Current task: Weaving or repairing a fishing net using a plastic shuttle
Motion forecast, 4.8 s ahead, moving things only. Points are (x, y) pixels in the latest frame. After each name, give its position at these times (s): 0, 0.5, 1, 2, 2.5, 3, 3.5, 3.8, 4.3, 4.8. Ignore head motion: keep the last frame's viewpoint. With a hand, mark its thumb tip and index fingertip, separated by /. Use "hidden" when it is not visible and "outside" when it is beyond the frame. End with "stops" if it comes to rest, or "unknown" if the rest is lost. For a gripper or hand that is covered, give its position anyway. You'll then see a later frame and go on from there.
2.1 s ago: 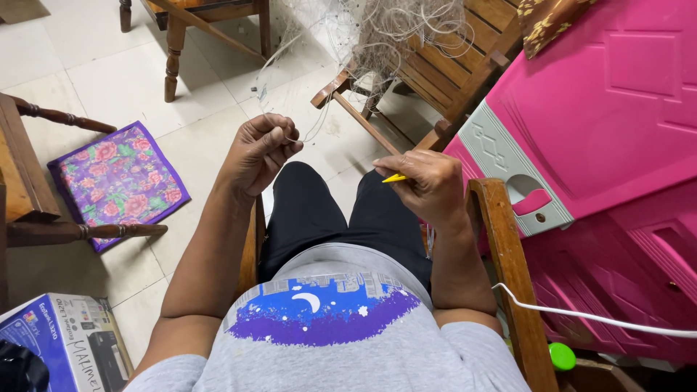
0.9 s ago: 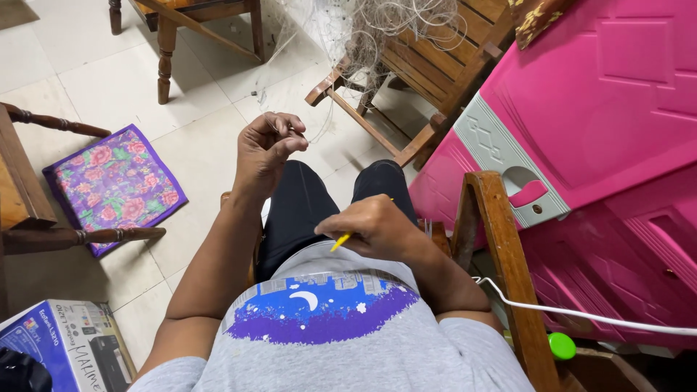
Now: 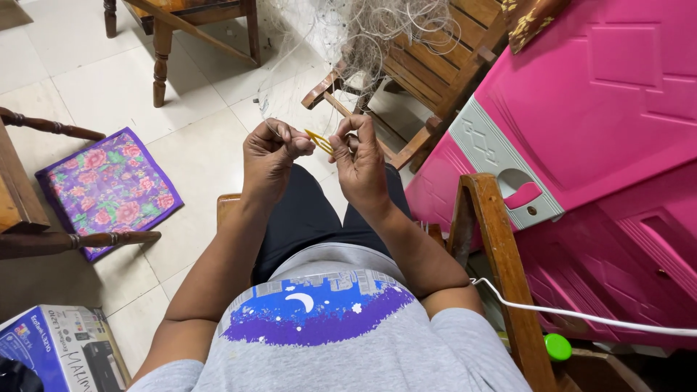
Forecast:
yellow plastic netting shuttle: (325, 145) (346, 133) (360, 130) (463, 180) (308, 123) (311, 119) (319, 133) (310, 151) (386, 165) (309, 240)
translucent fishing net with white cord: (364, 36) (364, 37) (366, 36) (356, 17) (367, 20) (367, 18) (373, 19) (379, 18) (358, 20) (369, 24)
left hand: (307, 139)/(287, 140) (313, 144)/(293, 147) (313, 146)/(292, 150) (248, 127)/(229, 126) (286, 145)/(265, 145) (293, 149)/(272, 149) (304, 150)/(284, 149) (302, 155)/(286, 156) (270, 141)/(254, 144) (295, 160)/(279, 153)
right hand: (335, 136)/(339, 132) (342, 145)/(346, 111) (358, 140)/(361, 126) (458, 185)/(459, 176) (310, 130)/(310, 115) (312, 121)/(312, 114) (306, 131)/(317, 120) (305, 150)/(302, 144) (367, 174)/(371, 145) (298, 232)/(280, 221)

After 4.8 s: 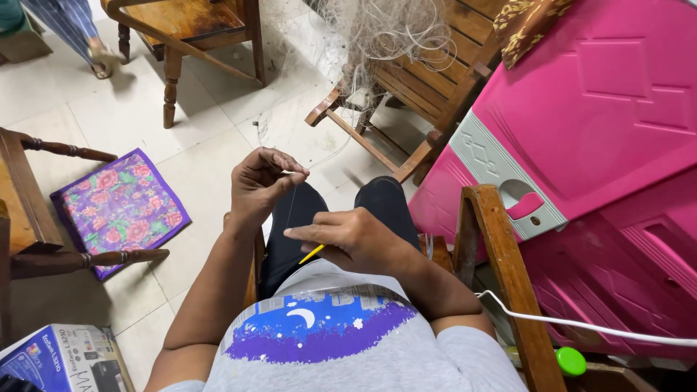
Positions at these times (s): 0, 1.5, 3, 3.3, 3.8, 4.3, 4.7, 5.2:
yellow plastic netting shuttle: (315, 252) (397, 197) (351, 232) (332, 202) (340, 116) (313, 125) (323, 122) (291, 145)
translucent fishing net with white cord: (368, 46) (363, 47) (351, 43) (355, 34) stops
left hand: (301, 175)/(285, 169) (282, 154)/(268, 153) (287, 155)/(265, 161) (279, 147)/(274, 150) (265, 142)/(266, 143) (268, 138)/(273, 137) (263, 147)/(267, 142) (276, 138)/(278, 139)
right hand: (304, 244)/(287, 234) (401, 201)/(394, 193) (321, 241)/(321, 241) (305, 215)/(296, 202) (303, 124)/(301, 113) (294, 130)/(290, 130) (304, 123)/(302, 123) (263, 162)/(258, 153)

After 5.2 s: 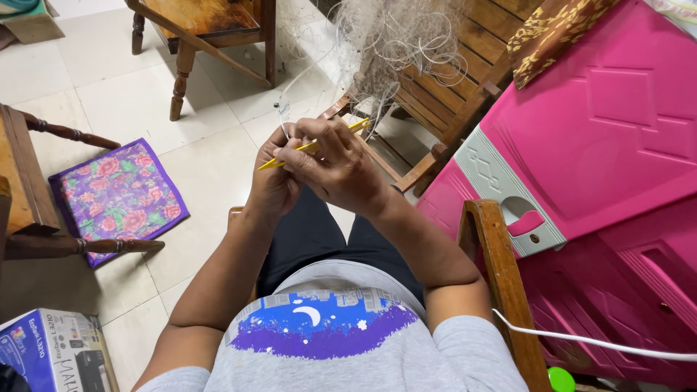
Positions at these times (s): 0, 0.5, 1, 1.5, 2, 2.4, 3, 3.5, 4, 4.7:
yellow plastic netting shuttle: (314, 145) (304, 246) (360, 221) (335, 240) (421, 201) (336, 251) (335, 163) (330, 166) (327, 174) (372, 179)
translucent fishing net with white cord: (379, 48) (383, 50) (384, 49) (385, 44) (378, 37) (376, 49) (389, 59) (391, 58) (393, 59) (380, 52)
left hand: (294, 138)/(295, 139) (286, 135)/(289, 132) (290, 135)/(292, 133) (287, 136)/(288, 134) (284, 142)/(287, 138) (327, 177)/(315, 161) (312, 162)/(305, 157) (318, 162)/(315, 157) (322, 165)/(314, 160) (300, 148)/(291, 146)
right hand: (286, 159)/(281, 150) (309, 248)/(305, 240) (333, 220)/(320, 211) (303, 239)/(287, 233) (381, 191)/(374, 191) (314, 239)/(293, 235) (334, 168)/(335, 148) (331, 164)/(332, 157) (325, 172)/(323, 167) (356, 177)/(348, 162)

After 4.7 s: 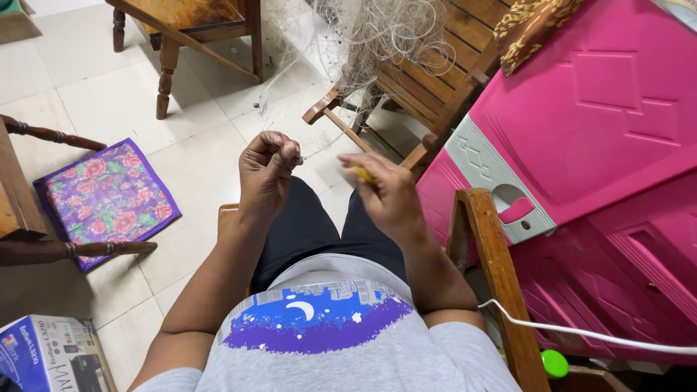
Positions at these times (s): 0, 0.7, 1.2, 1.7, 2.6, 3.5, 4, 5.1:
yellow plastic netting shuttle: (364, 174) (358, 159) (368, 166) (373, 157) (387, 156) (387, 158) (379, 161) (375, 164)
translucent fishing net with white cord: (368, 46) (374, 42) (384, 44) (380, 49) (380, 56) (387, 54) (388, 46) (390, 40)
left hand: (291, 145)/(282, 143) (322, 147)/(312, 147) (317, 133)/(320, 117) (296, 127)/(299, 125) (280, 132)/(283, 135) (273, 130)/(280, 134) (262, 138)/(269, 141) (250, 135)/(259, 133)
right hand: (348, 173)/(339, 158) (322, 158)/(326, 127) (340, 147)/(334, 154) (378, 131)/(369, 143) (393, 128)/(384, 135) (390, 131)/(381, 138) (380, 134)/(371, 142) (375, 137)/(365, 145)

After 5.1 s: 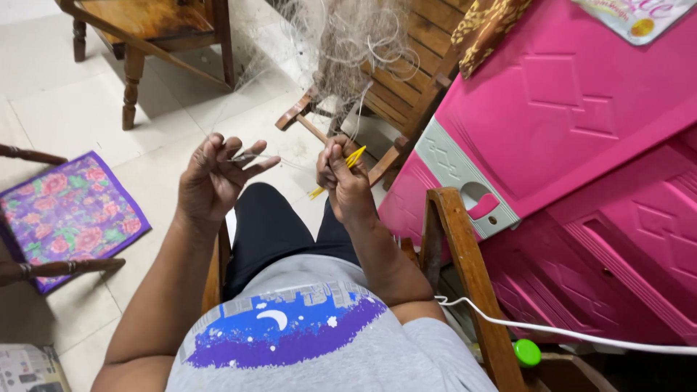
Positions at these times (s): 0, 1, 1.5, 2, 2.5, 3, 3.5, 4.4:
translucent fishing net with white cord: (346, 48) (346, 64) (352, 64) (354, 63) (355, 63) (354, 64) (357, 62) (359, 60)
left hand: (209, 146)/(217, 144) (277, 167)/(283, 157) (253, 166)/(256, 167) (270, 156)/(281, 146) (252, 154)/(256, 160) (262, 156)/(268, 140) (254, 160)/(260, 166) (266, 165)/(269, 169)
right hand: (338, 144)/(329, 152) (329, 146)/(321, 154) (324, 147)/(317, 155) (326, 146)/(318, 154) (329, 149)/(322, 157) (324, 149)/(316, 158) (320, 152)/(312, 160) (304, 159)/(303, 158)

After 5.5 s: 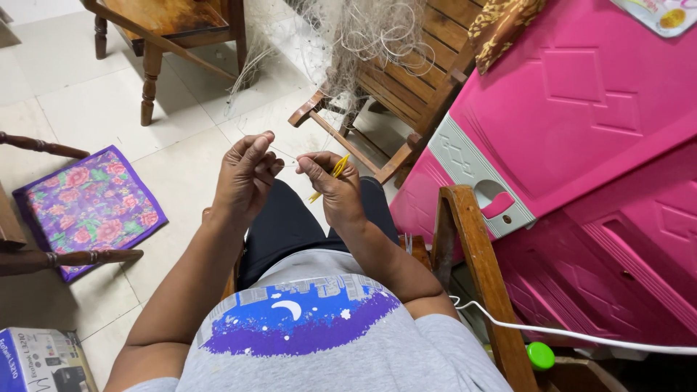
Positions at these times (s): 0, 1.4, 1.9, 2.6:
yellow plastic netting shuttle: (331, 177) (329, 211) (334, 199) (354, 167)
translucent fishing net with white cord: (351, 46) (343, 32) (347, 36) (344, 41)
left hand: (264, 138)/(268, 136) (300, 166)/(295, 162) (286, 149)/(279, 146) (280, 140)/(273, 136)
right hand: (299, 158)/(299, 155) (293, 194)/(287, 189) (349, 181)/(323, 168) (324, 151)/(323, 148)

